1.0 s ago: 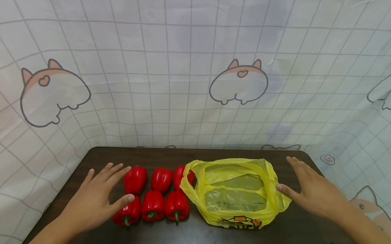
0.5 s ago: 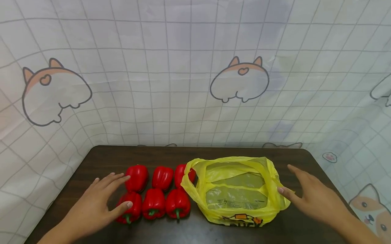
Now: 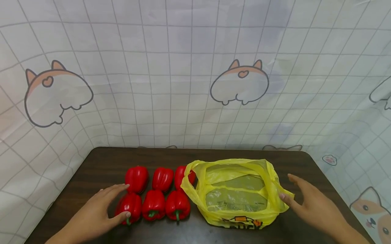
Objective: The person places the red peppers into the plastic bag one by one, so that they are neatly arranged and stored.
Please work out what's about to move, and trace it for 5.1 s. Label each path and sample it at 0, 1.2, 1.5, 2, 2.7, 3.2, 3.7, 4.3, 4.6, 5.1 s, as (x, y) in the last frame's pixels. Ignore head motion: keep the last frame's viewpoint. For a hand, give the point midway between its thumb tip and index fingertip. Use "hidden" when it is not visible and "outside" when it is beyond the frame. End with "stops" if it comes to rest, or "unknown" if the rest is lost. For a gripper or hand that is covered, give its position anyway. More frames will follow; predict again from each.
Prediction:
red bell pepper: (129, 208) (129, 208) (129, 208) (129, 208) (128, 209) (128, 210) (130, 203) (150, 197) (162, 196) (177, 196)
left hand: (133, 196) (130, 202) (129, 204) (128, 205) (127, 204) (127, 204) (129, 197) (147, 192) (158, 191) (173, 191)
right hand: (280, 182) (279, 192) (282, 192) (282, 197) stops

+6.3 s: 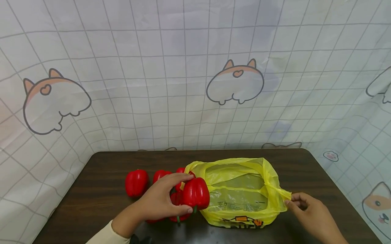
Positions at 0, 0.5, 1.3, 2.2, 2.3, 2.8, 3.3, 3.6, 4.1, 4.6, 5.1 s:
red bell pepper: (195, 194) (206, 193) (214, 192) (218, 195) (218, 195) (217, 198) (211, 196) stops
left hand: (192, 190) (202, 189) (212, 189) (216, 192) (216, 193) (216, 196) (214, 195) (204, 195) (182, 191) (163, 185) (148, 182)

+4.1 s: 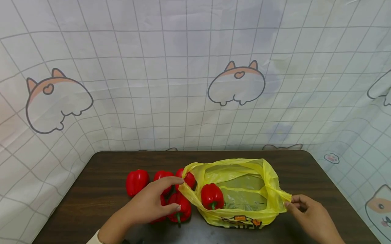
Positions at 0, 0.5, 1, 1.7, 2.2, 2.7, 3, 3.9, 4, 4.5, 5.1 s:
red bell pepper: (137, 183) (137, 183) (137, 183) (137, 183) (137, 183) (137, 183) (137, 183) (138, 171) (140, 169) (154, 164) (170, 163)
left hand: (183, 192) (164, 185) (149, 183) (136, 179) (134, 180) (137, 181) (137, 182) (137, 171) (139, 169) (152, 165) (167, 165)

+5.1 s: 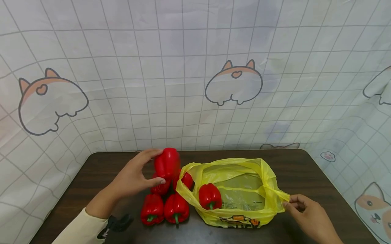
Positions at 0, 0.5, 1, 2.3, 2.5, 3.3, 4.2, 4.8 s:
red bell pepper: (167, 164) (183, 167) (196, 170) (206, 169) (207, 169) (209, 172) (214, 174) (214, 174)
left hand: (165, 165) (180, 166) (193, 170) (205, 168) (206, 169) (206, 172) (197, 170) (177, 175)

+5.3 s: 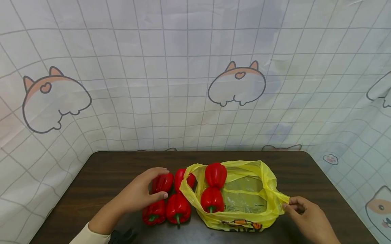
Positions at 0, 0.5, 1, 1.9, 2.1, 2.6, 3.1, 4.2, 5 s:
red bell pepper: (154, 211) (154, 211) (154, 211) (154, 209) (155, 209) (153, 206) (153, 197) (187, 188) (207, 189)
left hand: (169, 182) (157, 187) (153, 195) (152, 200) (152, 201) (150, 200) (150, 193) (183, 185) (203, 186)

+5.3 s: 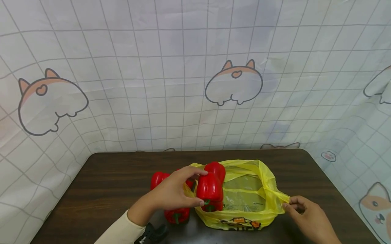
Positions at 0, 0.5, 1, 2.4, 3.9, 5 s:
red bell pepper: (210, 188) (219, 189) (227, 190) (234, 197) (235, 203) (235, 203)
left hand: (205, 185) (214, 186) (223, 187) (231, 195) (220, 194) (182, 180)

